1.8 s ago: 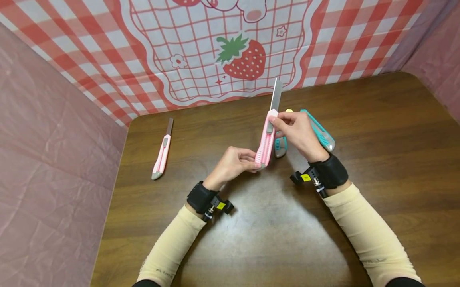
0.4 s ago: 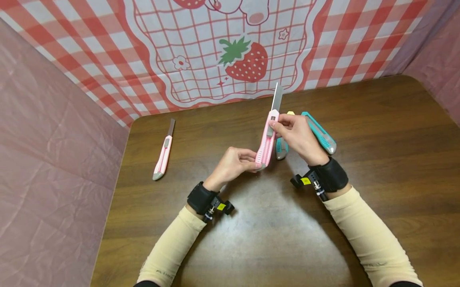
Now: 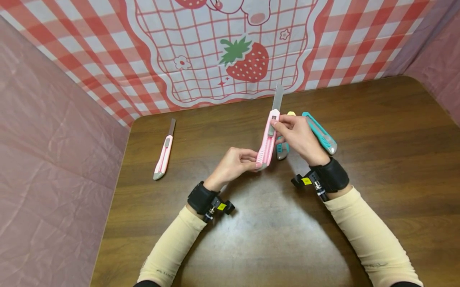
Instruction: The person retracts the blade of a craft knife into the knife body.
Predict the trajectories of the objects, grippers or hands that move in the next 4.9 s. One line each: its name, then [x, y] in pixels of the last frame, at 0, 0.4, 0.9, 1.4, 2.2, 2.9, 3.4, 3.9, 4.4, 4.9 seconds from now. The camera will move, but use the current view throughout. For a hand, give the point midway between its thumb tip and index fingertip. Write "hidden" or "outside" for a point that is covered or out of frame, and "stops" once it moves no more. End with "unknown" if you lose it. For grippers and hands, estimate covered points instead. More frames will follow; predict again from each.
right hand: [274, 124] [274, 127] [271, 127] [271, 126] [272, 128] [271, 129] [271, 128] [271, 131] [269, 132] [267, 133]

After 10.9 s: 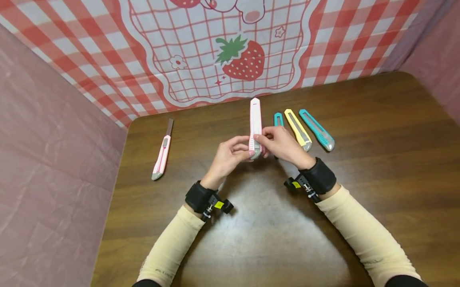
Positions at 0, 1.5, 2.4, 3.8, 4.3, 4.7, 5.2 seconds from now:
pink craft knife: [255, 128] [266, 137] [259, 132] stops
pink craft knife: [162, 156] [162, 156] [162, 156] [161, 154] [190, 145] [241, 138] [265, 140]
left hand: [257, 146] [265, 148] [259, 146] [170, 155] [198, 144] [248, 138] [270, 142]
right hand: [260, 141] [276, 124] [275, 124] [271, 130] [269, 131] [264, 131] [269, 125]

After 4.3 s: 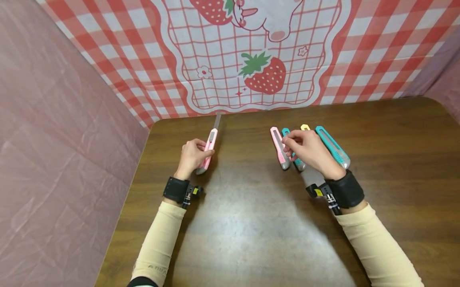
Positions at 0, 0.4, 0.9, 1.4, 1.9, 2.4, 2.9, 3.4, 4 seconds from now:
pink craft knife: [208, 149] [259, 146] [282, 151] [286, 151] [290, 148] stops
left hand: [215, 149] [264, 147] [286, 153] [284, 172] [288, 172] [287, 173] [286, 172] stops
right hand: [286, 143] [281, 142] [286, 136] [296, 130] [297, 128] [297, 131] [294, 132] [294, 135] [293, 137]

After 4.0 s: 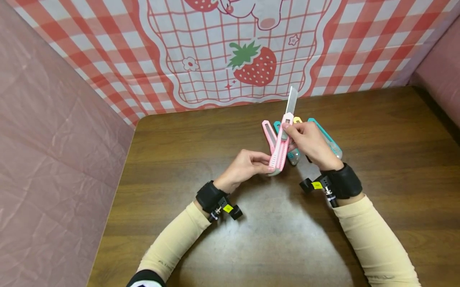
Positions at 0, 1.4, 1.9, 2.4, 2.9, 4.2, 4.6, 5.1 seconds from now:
pink craft knife: [281, 143] [277, 137] [275, 137] [274, 134] [272, 131] [270, 128] stops
left hand: [278, 165] [276, 160] [275, 160] [274, 156] [272, 153] [269, 150] stops
right hand: [285, 131] [279, 131] [276, 134] [275, 133] [276, 134] [273, 138] stops

